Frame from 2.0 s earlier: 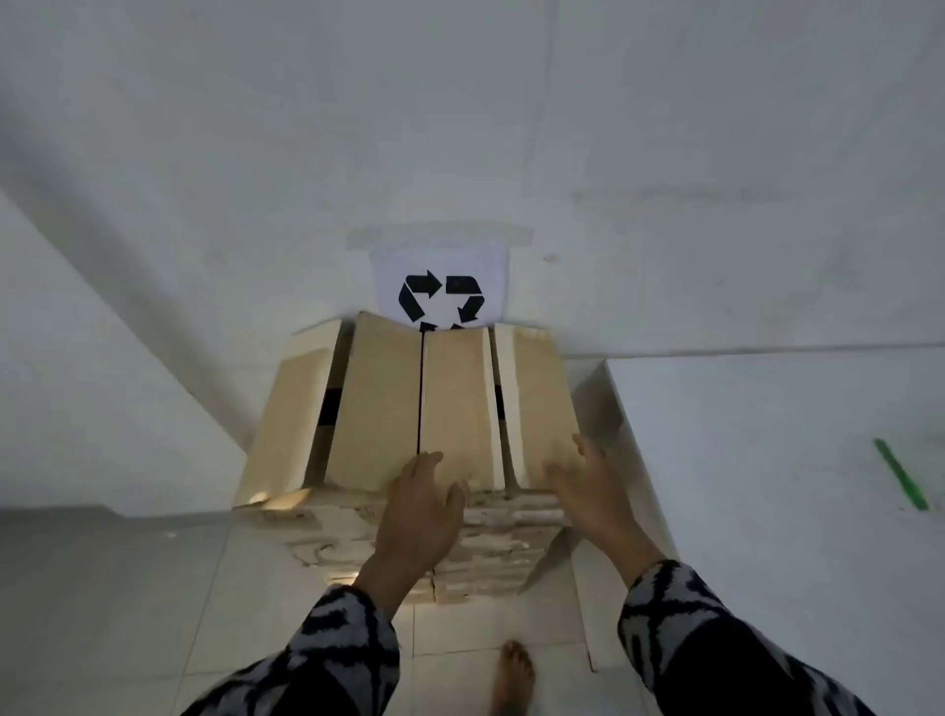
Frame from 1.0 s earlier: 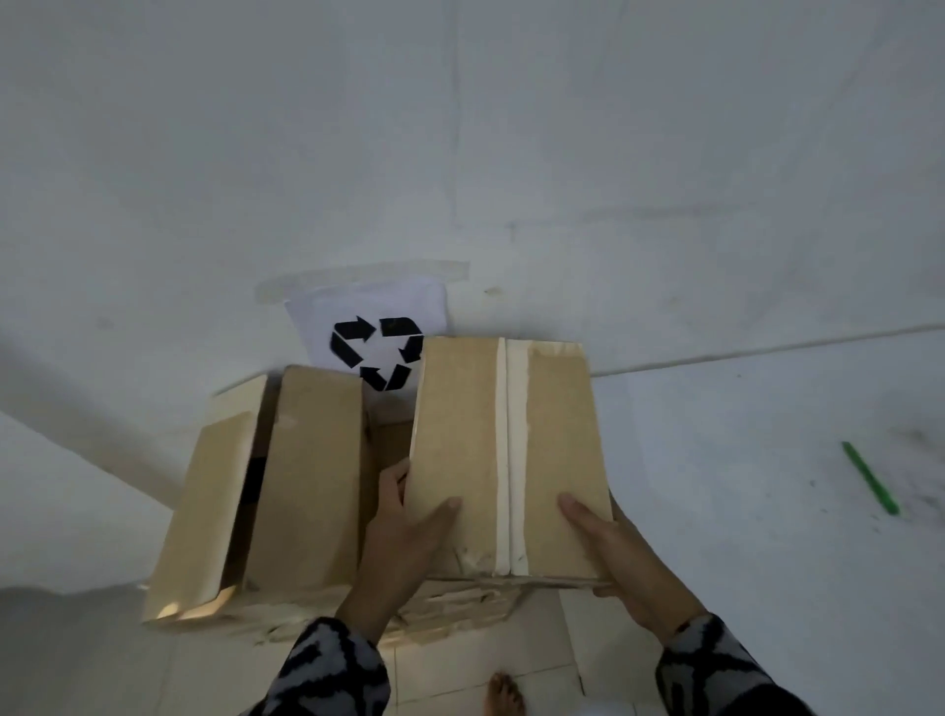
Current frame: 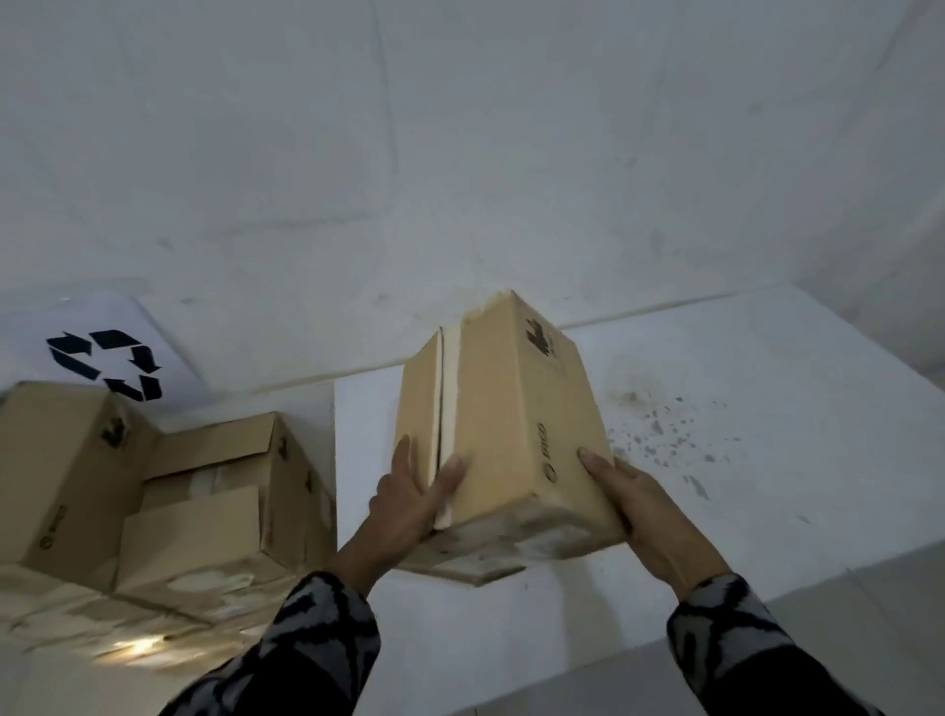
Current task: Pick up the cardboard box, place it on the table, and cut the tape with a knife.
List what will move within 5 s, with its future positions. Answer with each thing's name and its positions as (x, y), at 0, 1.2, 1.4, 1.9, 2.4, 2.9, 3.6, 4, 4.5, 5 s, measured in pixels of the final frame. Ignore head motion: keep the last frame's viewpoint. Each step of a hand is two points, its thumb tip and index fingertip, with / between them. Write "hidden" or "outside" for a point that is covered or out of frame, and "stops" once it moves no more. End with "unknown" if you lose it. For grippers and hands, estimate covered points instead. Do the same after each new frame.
taped cardboard box: (502, 435) (454, 431) (472, 436) (517, 422) (537, 422) (530, 429) (535, 442) stops
green utility knife: (570, 437) (570, 437) (574, 433) (585, 423) (584, 329) (546, 325) (527, 355) (514, 358) stops
left hand: (446, 444)/(409, 426) (413, 428)/(364, 400) (434, 421)/(382, 396) (480, 413)/(424, 388) (503, 389)/(460, 355) (491, 391)/(465, 359) (488, 355)/(484, 352) stops
right hand: (580, 447)/(570, 455) (409, 476)/(422, 453) (535, 387)/(521, 395) (595, 431)/(606, 436) (592, 332)/(567, 326) (548, 319)/(533, 332) (534, 351)/(520, 342) (522, 359)/(515, 339) stops

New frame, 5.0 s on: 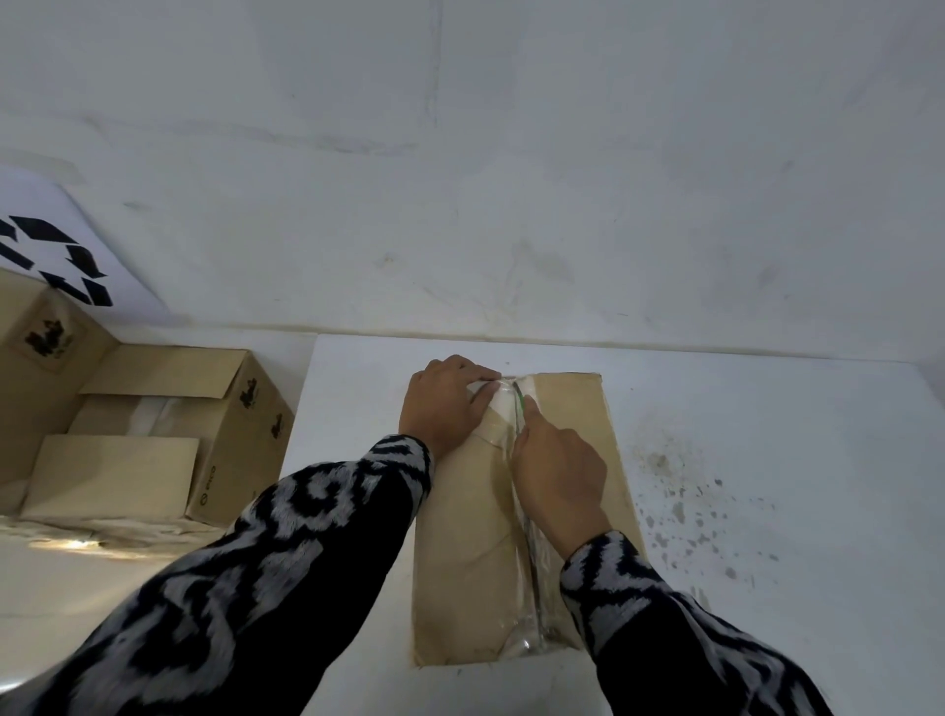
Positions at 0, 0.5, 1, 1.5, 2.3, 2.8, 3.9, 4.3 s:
green utility knife: (520, 404) (521, 401) (517, 401) (518, 411) (521, 436) (527, 475) (541, 565) (540, 575)
left hand: (491, 379)/(498, 375) (498, 384)/(496, 375) (489, 380)/(493, 378) (488, 380)/(493, 379) (489, 380)/(493, 379) (487, 378)/(491, 373) (496, 508)/(488, 462) (506, 516)/(486, 462)
right hand: (530, 424)/(529, 382) (535, 419)/(530, 380) (531, 420)/(524, 381) (536, 432)/(527, 395) (540, 450)/(525, 430) (549, 489)/(527, 458) (574, 592)/(552, 575) (569, 595)/(545, 567)

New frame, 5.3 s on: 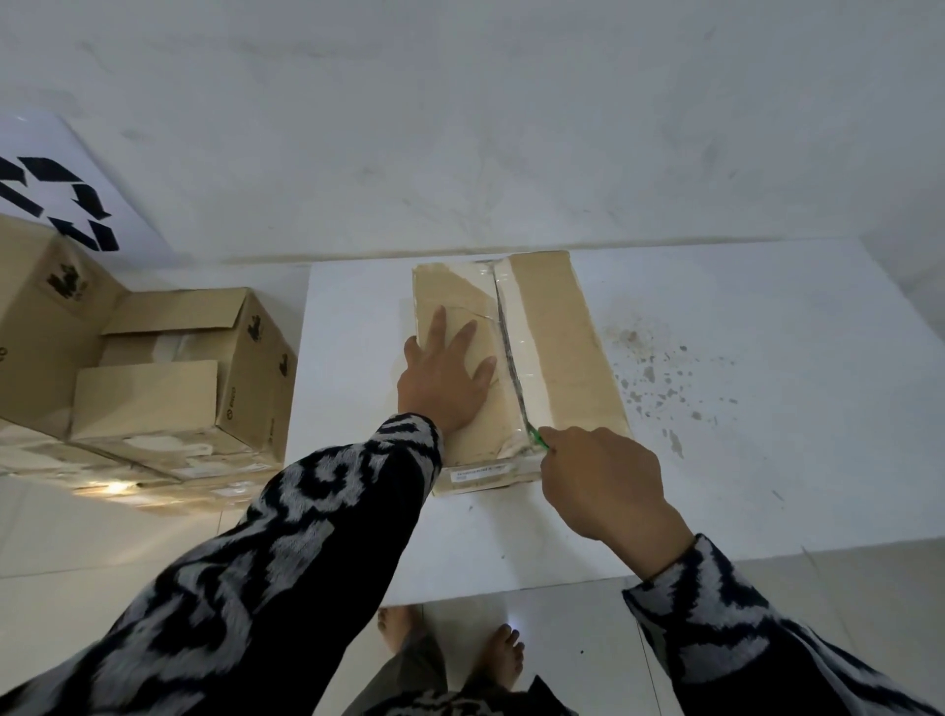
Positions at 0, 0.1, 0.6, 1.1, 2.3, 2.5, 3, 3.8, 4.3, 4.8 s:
taped cardboard box: (514, 369) (515, 370) (517, 378) (524, 384) (533, 350) (534, 351) (536, 354) stops
green utility knife: (537, 438) (542, 449) (558, 473) (616, 493) (552, 380) (554, 377) (545, 375) (556, 372) (560, 381) (575, 398)
left hand: (491, 355)/(471, 320) (492, 355)/(472, 320) (494, 361)/(473, 325) (495, 464)/(494, 403) (486, 347)/(480, 349) (485, 348)/(480, 350) (491, 354)/(486, 354) (491, 360)/(488, 358) (487, 373)/(485, 371) (492, 384)/(488, 380)
right hand: (562, 444)/(537, 424) (562, 452)/(535, 426) (584, 481)/(556, 443) (628, 508)/(605, 479) (583, 397)/(554, 355) (587, 392)/(558, 350) (597, 400)/(563, 338) (613, 403)/(576, 337) (617, 416)/(576, 352) (617, 422)/(586, 369)

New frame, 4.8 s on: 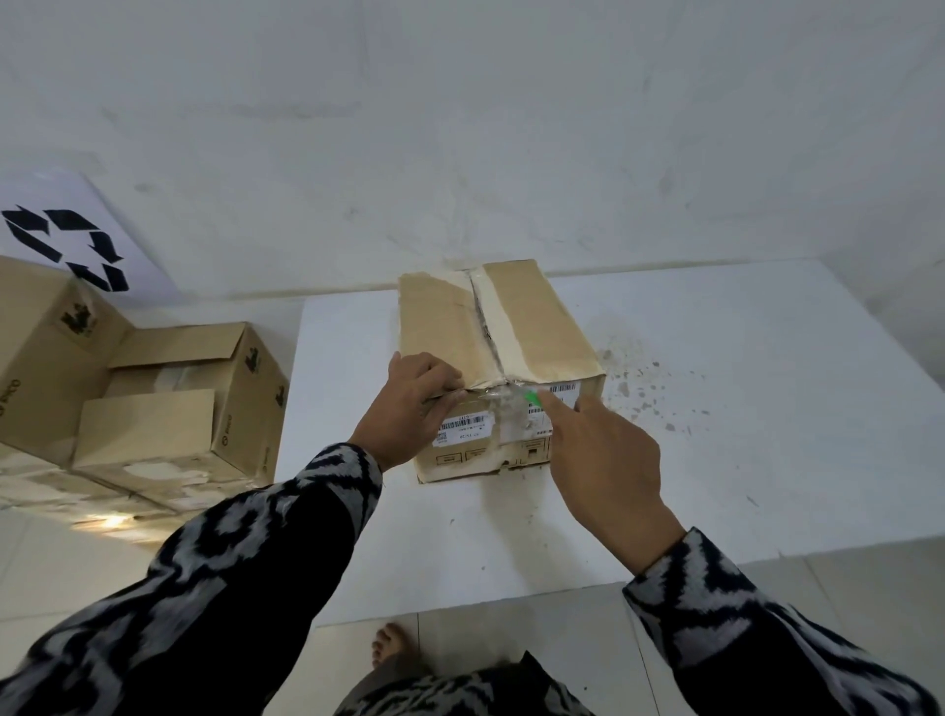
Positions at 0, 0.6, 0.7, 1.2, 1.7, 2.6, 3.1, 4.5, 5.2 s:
taped cardboard box: (499, 366) (489, 371) (484, 368) (506, 372) (530, 367) (523, 353) (535, 362) (545, 352) (549, 355)
green utility knife: (532, 399) (548, 404) (544, 411) (540, 385) (581, 372) (579, 349) (596, 395) (565, 366) (575, 380)
left hand: (458, 390)/(455, 388) (442, 430)/(437, 393) (431, 418)/(433, 383) (494, 425)/(483, 445) (460, 393)/(442, 371) (543, 445)/(518, 382) (488, 401)/(485, 399) (499, 349)/(494, 354) (502, 369)/(500, 373)
right hand: (569, 418)/(541, 372) (564, 418)/(558, 392) (563, 428)/(560, 398) (560, 403)/(556, 397) (608, 388)/(605, 392) (597, 359)/(592, 373) (605, 404)/(582, 384) (604, 394)/(576, 344) (613, 414)/(585, 356)

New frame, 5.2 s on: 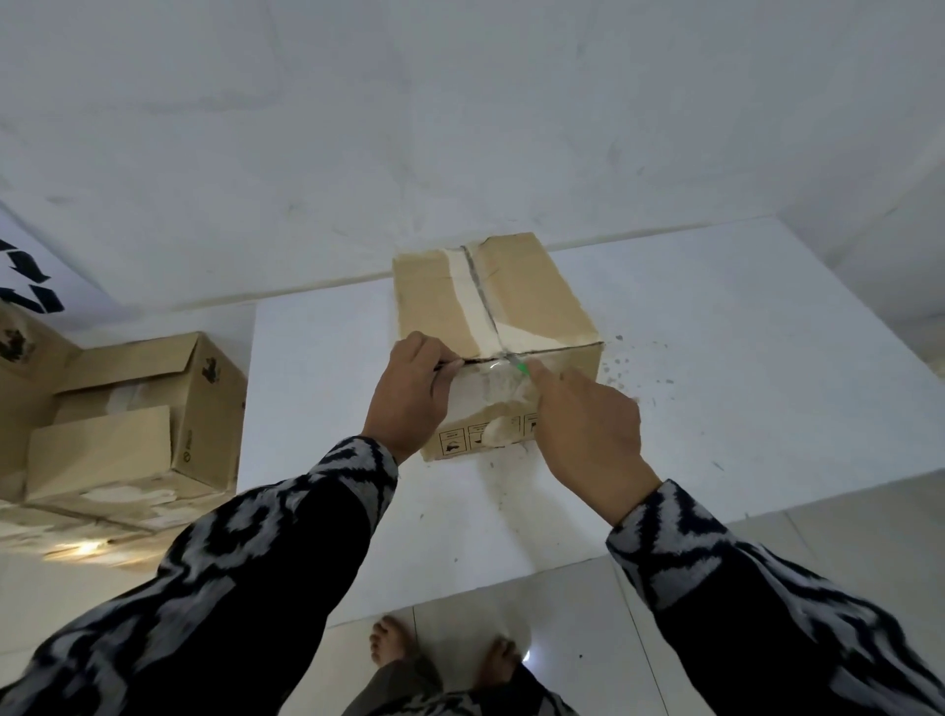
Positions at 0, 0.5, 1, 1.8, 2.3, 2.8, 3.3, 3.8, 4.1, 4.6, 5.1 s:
green utility knife: (521, 368) (565, 389) (519, 376) (501, 397) (502, 409) (517, 432) (541, 440) (557, 445) (557, 456) (529, 440) (518, 437)
left hand: (450, 361)/(449, 367) (457, 403)/(455, 405) (461, 388)/(435, 350) (451, 358)/(415, 328) (450, 357)/(414, 327) (461, 366)/(421, 331) (436, 406)/(443, 363) (445, 423)/(455, 380) stops
right hand: (561, 399)/(530, 341) (585, 398)/(554, 370) (530, 383)/(512, 354) (522, 401)/(507, 404) (523, 430)/(506, 396) (539, 443)/(520, 398) (560, 449)/(538, 417) (575, 458)/(554, 438) (575, 465)/(551, 470) (545, 456)/(518, 460) (535, 448)/(509, 447)

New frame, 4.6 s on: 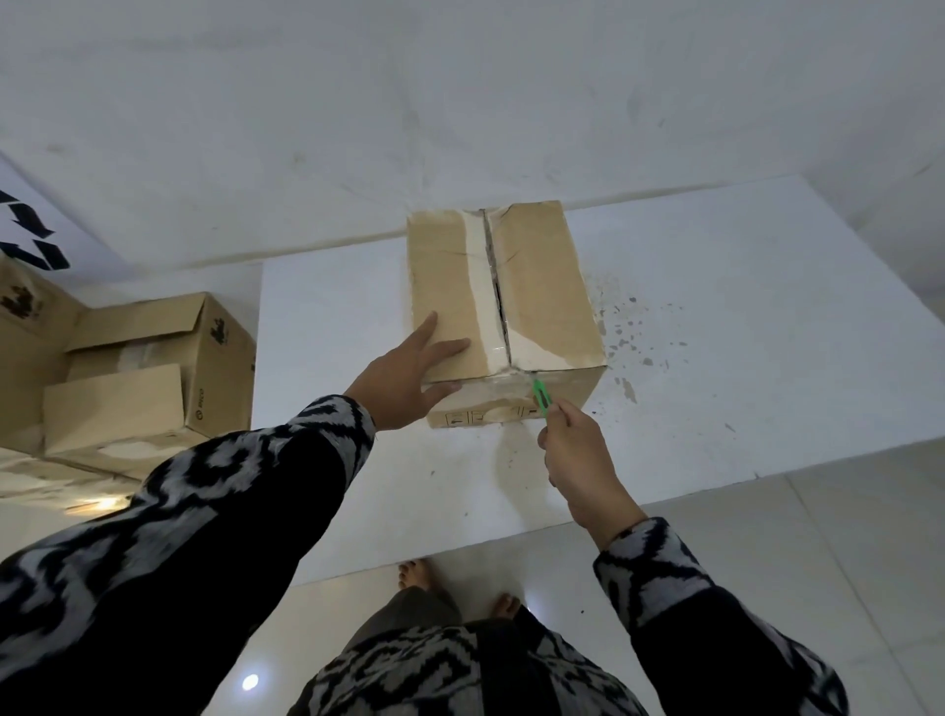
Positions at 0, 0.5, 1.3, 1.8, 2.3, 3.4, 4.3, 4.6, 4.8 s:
taped cardboard box: (502, 313) (503, 313) (500, 313) (474, 315) (457, 332) (463, 320) stops
green utility knife: (542, 396) (531, 392) (565, 324) (566, 353) (572, 230) (568, 399) (537, 393) stops
left hand: (457, 380)/(464, 336) (455, 382)/(464, 340) (449, 376)/(455, 337) (398, 365)/(416, 330) (434, 367)/(357, 366) (438, 391)/(422, 334) (424, 370)/(424, 338) (430, 379)/(427, 337) (431, 381)/(432, 337)
right hand: (558, 411)/(530, 415) (547, 403)/(521, 402) (540, 374)/(569, 322) (548, 361)/(540, 344) (569, 233)/(565, 258) (574, 411)/(560, 427) (544, 408)/(523, 409) stops

